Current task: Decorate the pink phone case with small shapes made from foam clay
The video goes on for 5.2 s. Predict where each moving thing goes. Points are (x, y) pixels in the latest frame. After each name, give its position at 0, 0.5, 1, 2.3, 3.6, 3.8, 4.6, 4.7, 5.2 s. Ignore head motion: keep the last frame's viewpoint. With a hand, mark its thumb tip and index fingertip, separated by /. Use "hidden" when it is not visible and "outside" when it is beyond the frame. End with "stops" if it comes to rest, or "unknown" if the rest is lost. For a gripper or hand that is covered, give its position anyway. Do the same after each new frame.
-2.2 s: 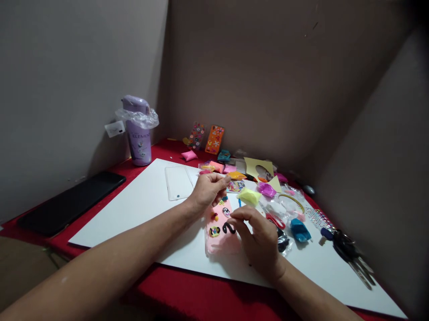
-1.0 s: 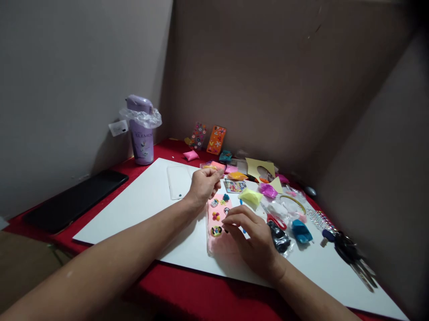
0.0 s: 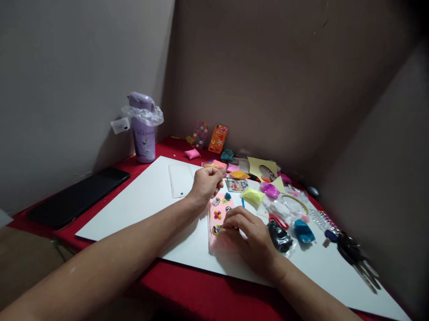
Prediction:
left hand: (228, 168)/(224, 180) (228, 167)/(224, 180) (228, 168)/(224, 180) (253, 192)/(245, 198) (256, 189)/(241, 205) (255, 191)/(241, 204) (240, 175)/(231, 185) (234, 173)/(226, 182) (219, 186)/(209, 194)
right hand: (227, 225)/(224, 230) (223, 225)/(219, 229) (224, 224)/(217, 228) (249, 205)/(248, 201) (250, 203)/(248, 203) (251, 203)/(249, 206) (256, 201)/(253, 205) (255, 201)/(253, 202) (267, 198)/(265, 195)

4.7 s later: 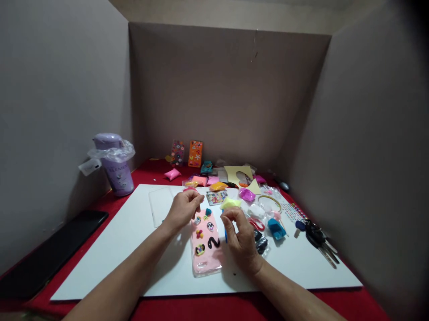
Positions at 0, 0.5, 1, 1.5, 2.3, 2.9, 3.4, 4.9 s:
left hand: (207, 195)/(202, 204) (196, 208)/(188, 218) (196, 207)/(191, 224) (212, 214)/(206, 226) (215, 206)/(212, 217) stops
right hand: (226, 218)/(224, 220) (238, 210)/(237, 208) (241, 213)/(235, 213) (248, 206)/(246, 211) (249, 213)/(252, 223) (251, 229)/(248, 230) (245, 236)/(238, 235) (233, 240)/(230, 247)

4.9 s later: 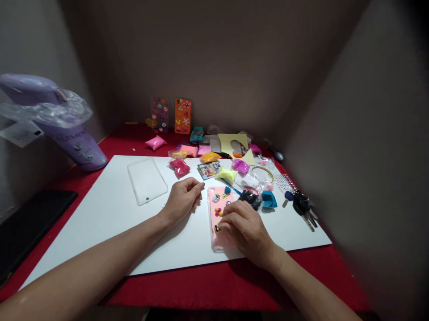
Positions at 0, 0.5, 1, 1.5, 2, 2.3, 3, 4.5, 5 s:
left hand: (206, 184)/(201, 193) (206, 184)/(201, 194) (206, 184)/(201, 194) (210, 190)/(206, 201) (222, 208)/(218, 219) (224, 211)/(222, 221) (226, 213)/(223, 226) (224, 213)/(224, 219) (219, 206)/(219, 212)
right hand: (224, 220)/(221, 226) (222, 222)/(222, 225) (224, 221)/(221, 224) (244, 219)/(241, 220) (231, 217)/(229, 212) (229, 218)/(226, 217) (232, 218)/(226, 218) (233, 218)/(229, 218) (244, 215)/(242, 217)

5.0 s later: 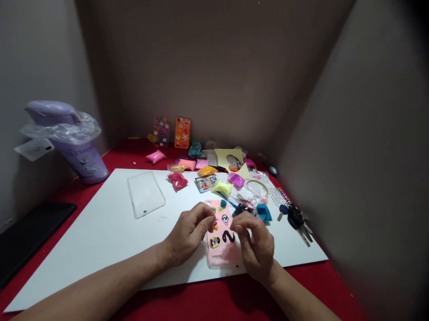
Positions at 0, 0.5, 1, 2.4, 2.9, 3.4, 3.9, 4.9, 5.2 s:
left hand: (215, 218)/(214, 224) (211, 211)/(209, 216) (209, 213)/(209, 218) stops
right hand: (238, 228)/(236, 229) (229, 234)/(224, 231) (224, 239)/(221, 243) (222, 240)/(217, 243) (223, 240)/(216, 242) (223, 242)/(214, 240) (235, 243)/(232, 246) (230, 250)/(229, 257) (233, 250)/(232, 257)

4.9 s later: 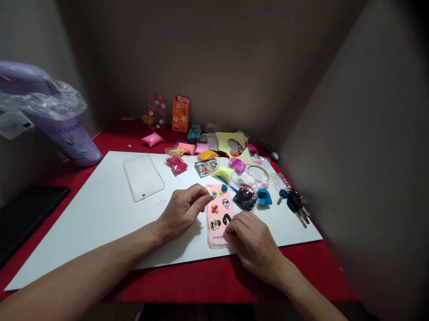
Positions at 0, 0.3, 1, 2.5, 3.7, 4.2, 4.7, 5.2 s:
right hand: (230, 232)/(229, 238) (233, 232)/(232, 238) (231, 231)/(229, 239) (225, 201)/(225, 201) (240, 196)/(240, 208) (252, 206)/(249, 214) (257, 207)/(250, 211) (228, 218)/(221, 217)

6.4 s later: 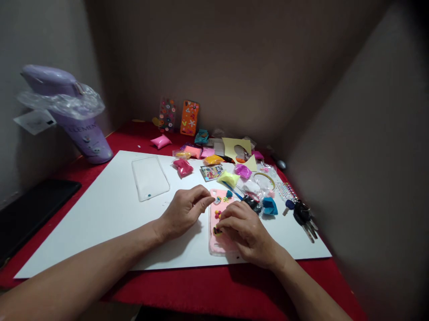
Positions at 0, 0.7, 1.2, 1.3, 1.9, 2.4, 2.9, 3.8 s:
left hand: (212, 199)/(210, 205) (212, 197)/(209, 205) (213, 198)/(209, 205) (212, 198)/(210, 205) (212, 198)/(210, 205) (209, 193)/(207, 201) stops
right hand: (225, 232)/(217, 231) (239, 222)/(233, 226) (229, 228)/(218, 229) (228, 229)/(218, 229) (229, 228)/(222, 234) (252, 194)/(249, 194) (250, 197)/(246, 202) (239, 188)/(236, 188)

